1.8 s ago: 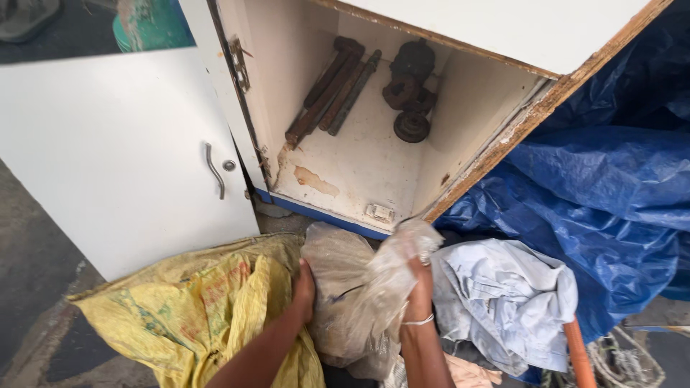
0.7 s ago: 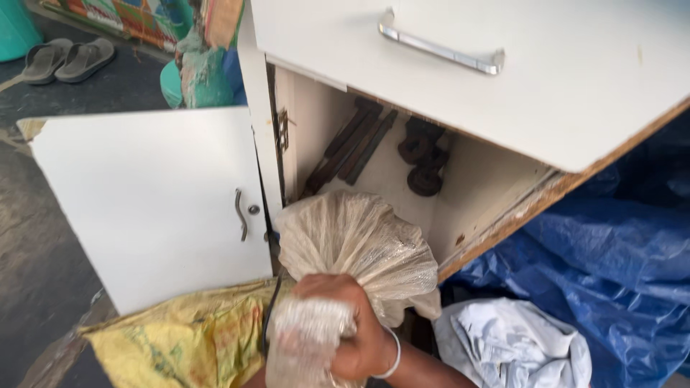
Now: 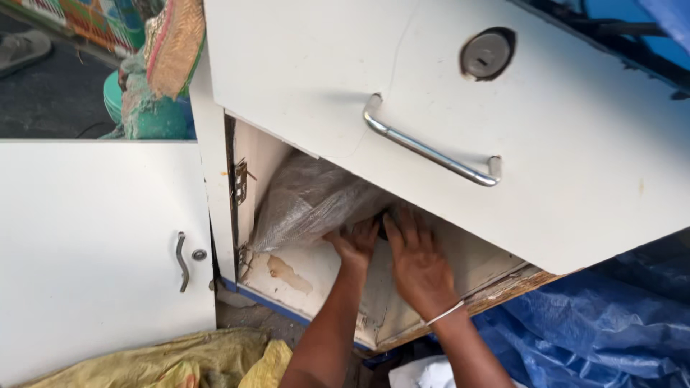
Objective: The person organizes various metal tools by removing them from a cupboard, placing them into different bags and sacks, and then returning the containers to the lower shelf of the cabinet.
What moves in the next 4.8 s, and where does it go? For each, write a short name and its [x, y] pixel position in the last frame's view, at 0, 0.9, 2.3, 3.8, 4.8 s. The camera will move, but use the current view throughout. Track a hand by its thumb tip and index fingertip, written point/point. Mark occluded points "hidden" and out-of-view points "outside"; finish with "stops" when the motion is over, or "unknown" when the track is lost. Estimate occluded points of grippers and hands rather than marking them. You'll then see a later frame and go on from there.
translucent brownish plastic bag: [318, 202] [330, 198] [351, 211] [360, 194] [363, 191]
left hand: [325, 232]/[344, 227] [283, 274]/[274, 263] [284, 303]/[285, 288] [324, 261]/[317, 220] [336, 298]/[324, 251]
right hand: [391, 263]/[386, 226] [279, 269]/[266, 231] [336, 278]/[321, 265] [337, 241]/[359, 229] [325, 228]/[360, 210]

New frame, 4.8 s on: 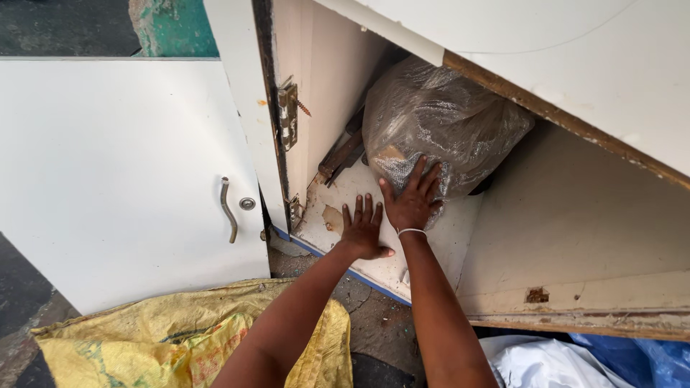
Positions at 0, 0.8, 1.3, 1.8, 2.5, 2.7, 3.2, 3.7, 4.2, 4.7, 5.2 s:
translucent brownish plastic bag: [437, 129] [445, 148] stops
yellow woven sack: [199, 339] [199, 339] [199, 339] [199, 339] [199, 339] [199, 339] [265, 362] [248, 343] [329, 320] [465, 344] [468, 371]
small dark nail: hidden hidden hidden hidden hidden [527, 301] [347, 359] stops
left hand: [391, 255]/[377, 202] [390, 279]/[387, 220] [385, 279]/[374, 242] [299, 366]/[280, 305] [298, 371]/[278, 309] [299, 367]/[279, 307] [172, 308]/[125, 322] [149, 342]/[126, 361] [189, 332]/[176, 343] [316, 327]/[291, 323] [498, 374]/[432, 299]
right hand: [382, 177]/[426, 154] [388, 247]/[398, 229] [370, 330]/[374, 318] [395, 362]/[412, 335] [391, 331]/[405, 325] [407, 295]/[428, 271] outside/[316, 386] outside outside outside outside

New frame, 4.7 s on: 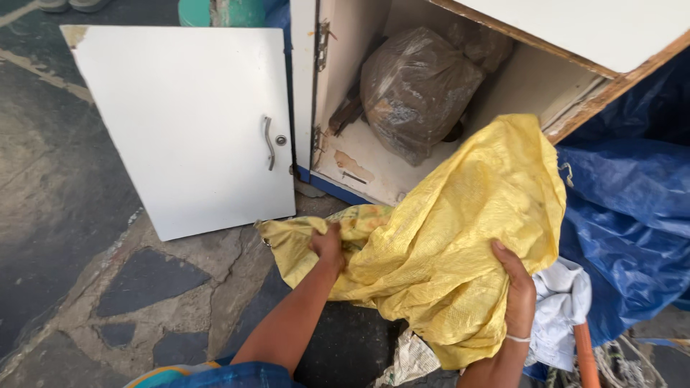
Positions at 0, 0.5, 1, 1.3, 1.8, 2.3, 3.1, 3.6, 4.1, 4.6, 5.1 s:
yellow woven sack: [447, 248] [448, 250] [406, 263] [397, 269] [393, 268] [427, 272] [388, 254] [377, 262] [374, 273] [367, 271] [374, 277]
left hand: [335, 223]/[315, 229] [438, 159]/[408, 155] [410, 195]/[411, 192] [321, 194]/[329, 198] [436, 255]/[438, 251] [429, 257]/[418, 254] [382, 178]/[382, 179] [362, 159]/[371, 164] [404, 251]/[404, 254] [326, 253]/[327, 244] [392, 222]/[391, 204]
right hand: [500, 245]/[486, 241] [520, 237]/[510, 244] [453, 273]/[449, 257] [509, 264]/[496, 265] [505, 246]/[498, 253] [560, 257]/[593, 241] [443, 336]/[447, 305] [353, 378]/[353, 345] [395, 286]/[387, 274] [444, 293]/[440, 287] [382, 328]/[383, 326]

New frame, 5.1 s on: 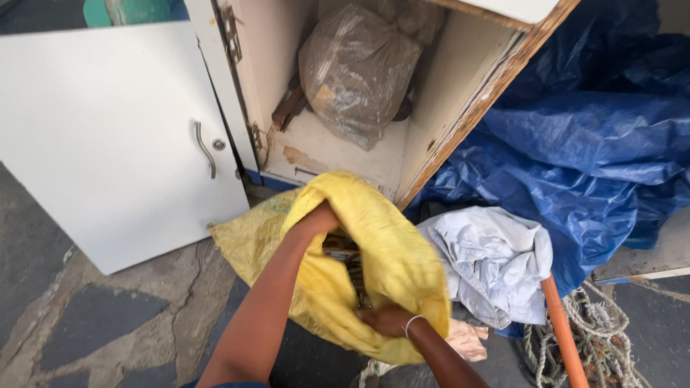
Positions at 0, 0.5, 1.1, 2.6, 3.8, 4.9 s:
left hand: [355, 211]/[353, 194] [363, 262]/[363, 244] [376, 238]/[376, 229] [371, 216]/[370, 203] [388, 263]/[395, 235] [366, 210]/[362, 195]
right hand: [362, 319]/[363, 316] [377, 284]/[381, 275] [381, 287]/[388, 290] [358, 279]/[376, 249] [352, 289]/[365, 283] [459, 314]/[467, 299]

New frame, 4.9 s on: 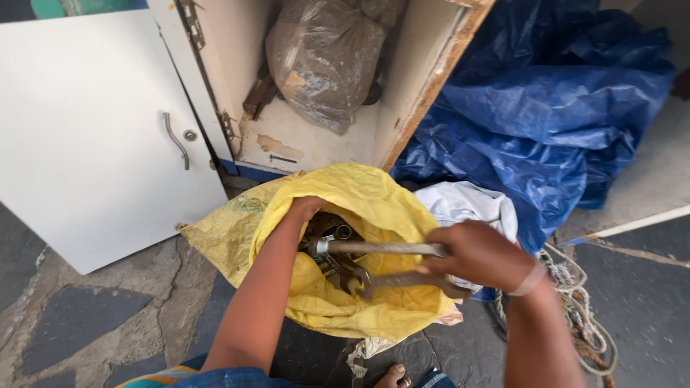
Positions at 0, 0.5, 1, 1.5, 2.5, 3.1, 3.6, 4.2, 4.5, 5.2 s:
yellow woven sack: [334, 250] [348, 259] [356, 258] [354, 248] [329, 228] [318, 248] [317, 249] [310, 253] [315, 258] [311, 247]
shiny silver spanner: [372, 248] [624, 171] [513, 218] [454, 235] stops
rusty open-ended spanner: [408, 281] [569, 265] [459, 234] stops
left hand: [339, 191]/[334, 177] [358, 215]/[352, 204] [373, 225]/[367, 206] [374, 199]/[372, 179] [346, 215]/[344, 214] [336, 211]/[333, 217] [326, 199]/[326, 202] [324, 200]/[319, 204] [326, 243]/[310, 235] [301, 205]/[293, 181]
right hand: [421, 270]/[429, 258] [631, 237]/[645, 236] [504, 252]/[509, 255] [488, 205]/[482, 200] [384, 186]/[372, 178] [389, 217]/[369, 225] [341, 269]/[346, 274] [341, 274]/[342, 272] [351, 266]/[355, 267] [337, 279]/[345, 282]

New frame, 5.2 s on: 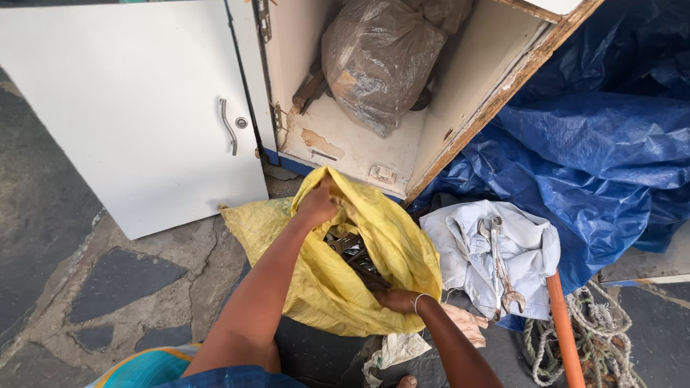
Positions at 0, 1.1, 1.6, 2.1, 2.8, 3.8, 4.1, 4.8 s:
rusty T-handle socket wrench: hidden hidden [380, 221] [387, 216] [402, 220] [503, 222] [485, 263] [483, 270]
long dark ratchet wrench: hidden hidden hidden [445, 247] [508, 237] [480, 258] stops
left hand: [341, 208]/[335, 182] [352, 259]/[352, 257] [397, 227]/[388, 231] [409, 193]/[407, 205] [421, 194]/[416, 205] [409, 249]/[396, 241] [385, 246]/[369, 243] [346, 249]/[345, 231]
right hand: [367, 288]/[374, 291] [355, 281]/[368, 277] [362, 273]/[387, 279] [480, 273]/[500, 280] [533, 271]/[541, 278] [498, 242]/[503, 248] [476, 262]/[495, 251] [360, 271]/[369, 259]

